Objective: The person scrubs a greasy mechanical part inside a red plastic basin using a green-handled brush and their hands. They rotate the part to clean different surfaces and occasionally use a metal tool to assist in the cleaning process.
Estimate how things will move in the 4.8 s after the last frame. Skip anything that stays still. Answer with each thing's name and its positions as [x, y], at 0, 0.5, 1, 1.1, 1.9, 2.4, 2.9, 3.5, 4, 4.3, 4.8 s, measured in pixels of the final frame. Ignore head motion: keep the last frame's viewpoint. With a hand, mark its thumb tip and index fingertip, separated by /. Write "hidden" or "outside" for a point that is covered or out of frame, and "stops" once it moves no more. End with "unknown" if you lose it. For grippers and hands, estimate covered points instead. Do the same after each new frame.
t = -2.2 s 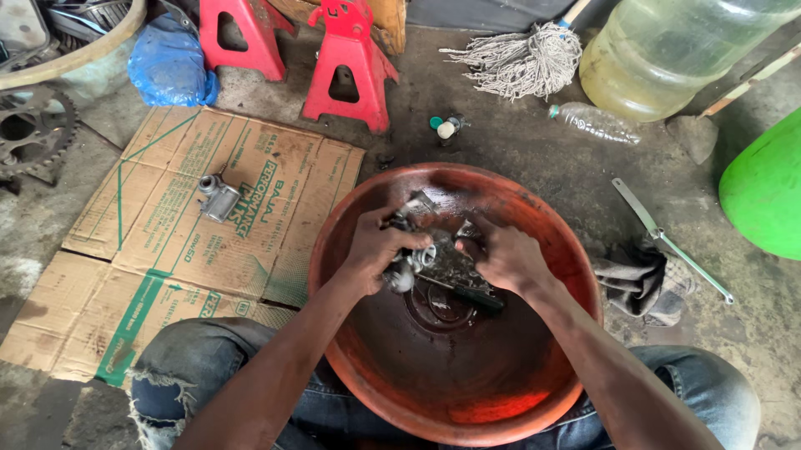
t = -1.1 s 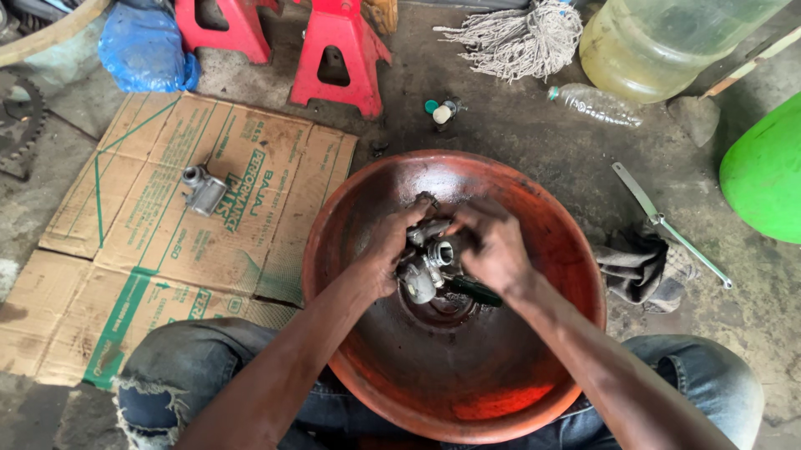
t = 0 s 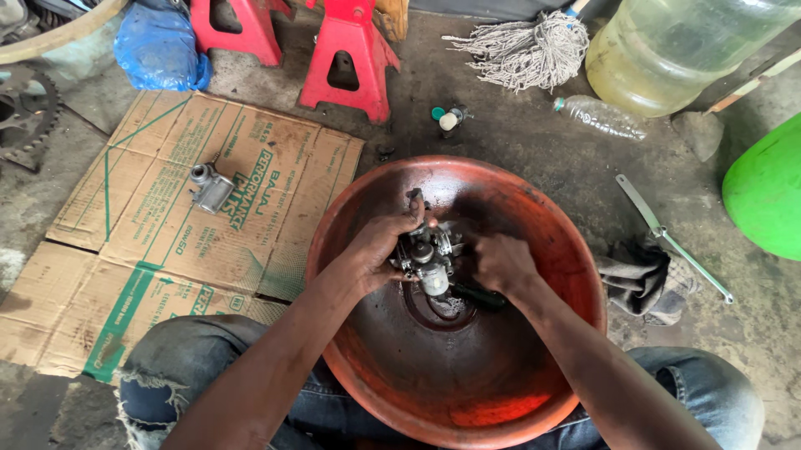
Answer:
greasy metal carburetor body: [425, 254] [428, 256] [421, 253] [419, 248] [406, 239] [420, 237] [428, 246] [435, 253] [431, 254] [434, 245] [422, 229]
small dark scrubbing brush: [432, 236] [431, 239] [444, 229] [469, 212] [455, 224] [446, 232] [447, 236] [452, 246] [456, 254] [459, 258] hidden
left hand: [416, 212]/[433, 225] [417, 217]/[434, 223] [422, 205]/[421, 232] [423, 204]/[420, 228] [420, 246]/[417, 241] [433, 273]/[424, 233] [437, 282]/[429, 236] [435, 288]/[432, 233] [424, 284]/[423, 230] [429, 278]/[432, 226] [423, 263]/[430, 207]
right hand: [472, 262]/[461, 237] [459, 247]/[435, 228] [472, 233]/[460, 221] [485, 221]/[481, 199] [436, 261]/[444, 249] [444, 243]/[452, 211] [461, 271]/[442, 254] [465, 274]/[454, 240] [459, 280]/[451, 253] [449, 268]/[450, 256] [473, 265]/[446, 230]

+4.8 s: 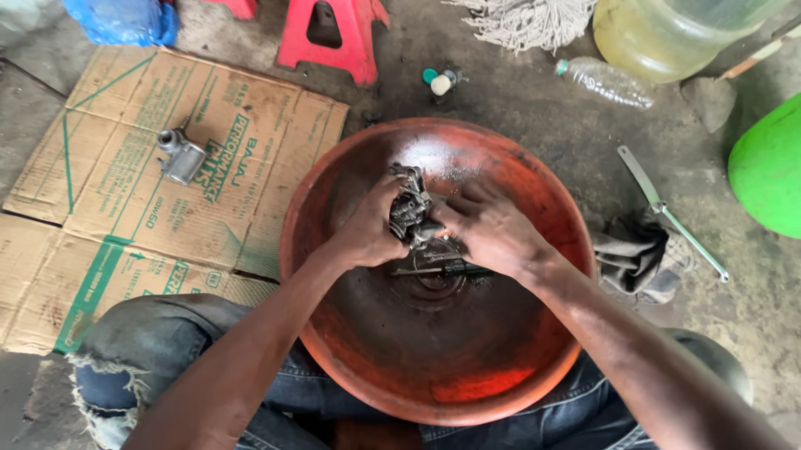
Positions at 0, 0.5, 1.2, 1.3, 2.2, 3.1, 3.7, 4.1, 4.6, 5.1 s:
greasy metal carburetor body: [409, 210] [410, 210] [403, 203] [401, 202] [424, 217] [398, 201] [405, 209] stops
small dark scrubbing brush: hidden hidden hidden hidden [457, 192] [441, 198] [462, 197] [448, 208] [441, 218] [456, 209]
left hand: [410, 247]/[419, 186] [402, 247]/[411, 199] [410, 236]/[412, 190] [408, 232]/[405, 187] [411, 255]/[424, 200] [404, 240]/[398, 185] [412, 248]/[421, 200] [406, 250]/[421, 188] [408, 250]/[417, 198] [402, 260]/[418, 204]
right hand: [464, 248]/[435, 211] [459, 217]/[452, 193] [442, 220]/[431, 200] [434, 218]/[432, 192] [453, 198]/[452, 210] [436, 203]/[435, 216] [464, 205]/[463, 201] [460, 216]/[452, 205] [458, 230]/[436, 209] [471, 209]/[454, 192]

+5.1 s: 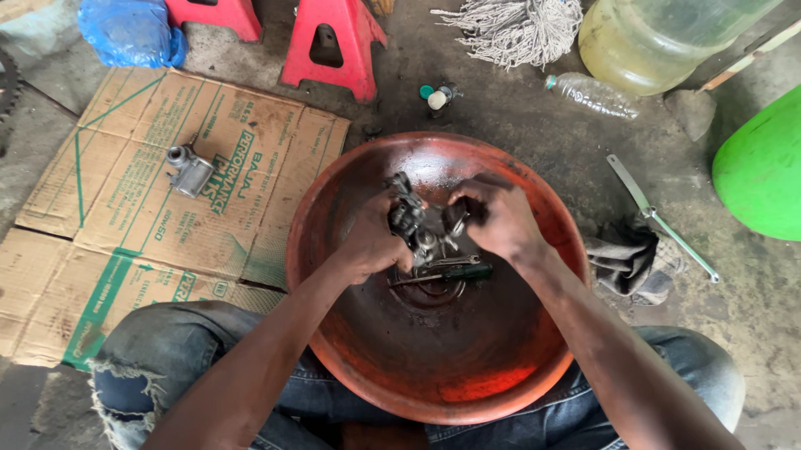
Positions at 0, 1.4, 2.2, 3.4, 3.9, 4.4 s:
greasy metal carburetor body: [412, 221] [424, 229] [431, 229] [439, 235] [436, 233] [424, 221]
green-handled screwdriver: [442, 275] [502, 195] [484, 202] [496, 197] [491, 202] [489, 207]
small dark scrubbing brush: [457, 216] [477, 242] [477, 242] [477, 242] [477, 242] hidden
left hand: [406, 267]/[421, 213] [429, 251]/[434, 214] [436, 267]/[445, 215] [435, 273]/[461, 226] [432, 274]/[449, 215] [428, 256]/[436, 218]
right hand: [472, 218]/[455, 202] [574, 143]/[540, 158] [535, 143]/[509, 157] [555, 127]/[517, 155] [549, 135]/[508, 159] [533, 143]/[496, 167]

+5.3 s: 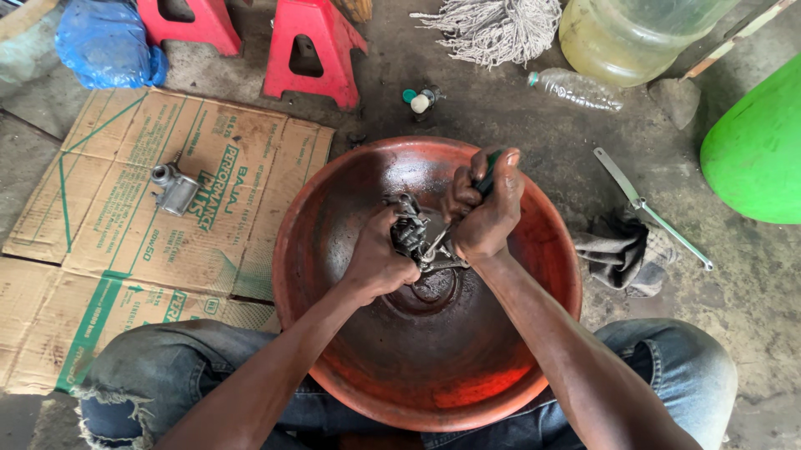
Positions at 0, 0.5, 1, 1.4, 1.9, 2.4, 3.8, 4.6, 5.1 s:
greasy metal carburetor body: [409, 230] [415, 234] [378, 218] [366, 209] [372, 218] [398, 228] [395, 230] [390, 227] [388, 222]
green-handled screwdriver: [458, 214] [470, 206] [452, 248] [406, 298] stops
small dark scrubbing brush: hidden hidden hidden [449, 246] [439, 234] [426, 219] [424, 228] stops
left hand: [415, 272]/[422, 223] [418, 271]/[428, 231] [388, 258]/[378, 206] [377, 251]/[370, 201] [380, 260]/[376, 212] [395, 263]/[394, 210] [392, 273]/[398, 214] [398, 269]/[401, 216] [406, 266]/[403, 206]
right hand: [523, 154]/[480, 178] [543, 141]/[498, 168] [450, 190]/[442, 185] [456, 260]/[455, 217] [425, 257]/[425, 232] [414, 218]/[421, 217] [451, 227]/[432, 218] [420, 240]/[404, 220] [408, 266]/[405, 204]

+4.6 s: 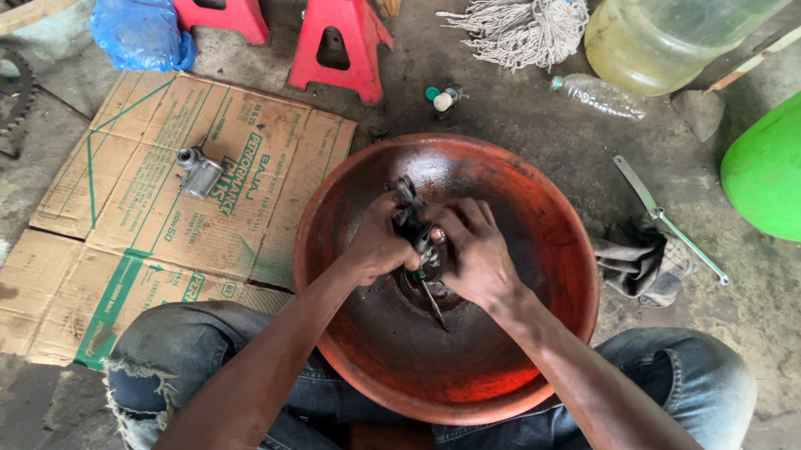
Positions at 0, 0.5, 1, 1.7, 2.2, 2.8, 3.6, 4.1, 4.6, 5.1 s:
greasy metal carburetor body: [412, 221] [411, 216] [414, 218] [411, 218] [413, 219] [417, 232] [415, 245] [402, 234] [400, 234] [414, 218]
small dark scrubbing brush: [437, 230] [440, 226] [438, 223] [437, 224] [441, 218] [455, 233] [433, 216] [427, 226] [425, 252] [486, 217]
left hand: [419, 263]/[424, 211] [427, 260]/[426, 201] [432, 261]/[423, 204] [425, 264]/[420, 209] [425, 267]/[428, 212] [418, 270]/[427, 215] [415, 214]/[424, 220] [392, 197]/[401, 204] [393, 191]/[404, 207] [396, 187]/[411, 196]
right hand: [442, 235]/[429, 214] [430, 259]/[430, 199] [425, 249]/[429, 201] [427, 255]/[432, 210] [429, 247]/[435, 206] [453, 249]/[441, 211] [465, 246]/[437, 222] [447, 241]/[431, 214] [427, 255]/[425, 230] [481, 231]/[476, 222]

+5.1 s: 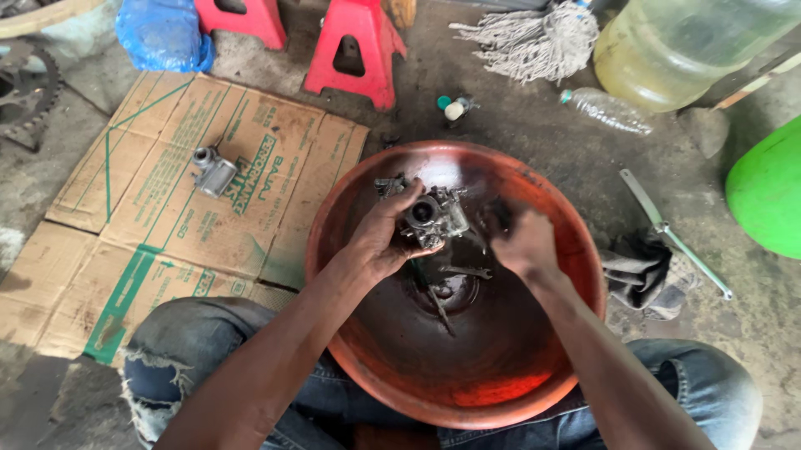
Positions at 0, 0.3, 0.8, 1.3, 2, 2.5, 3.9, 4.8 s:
greasy metal carburetor body: [429, 215] [426, 213] [413, 217] [420, 213] [417, 212] [425, 215] [405, 213] [424, 228]
green-handled screwdriver: [431, 294] [431, 294] [431, 294] [431, 294] [431, 294] [427, 284] hidden [474, 219]
small dark scrubbing brush: [498, 216] [481, 227] [444, 251] [447, 239] [499, 231] [464, 243] [464, 243] hidden
left hand: [413, 183]/[427, 193] [407, 179]/[415, 184] [403, 181]/[410, 185] [413, 180]/[420, 190] [409, 176]/[425, 188] [401, 170]/[431, 196] [382, 172]/[411, 192] [411, 190]/[430, 206]
right hand: [494, 230]/[489, 221] [475, 252]/[470, 230] [439, 247]/[434, 225] [442, 247]/[443, 228] [498, 239]/[490, 230] [445, 300]/[446, 284] [436, 292]/[438, 263] [459, 225]/[471, 207]

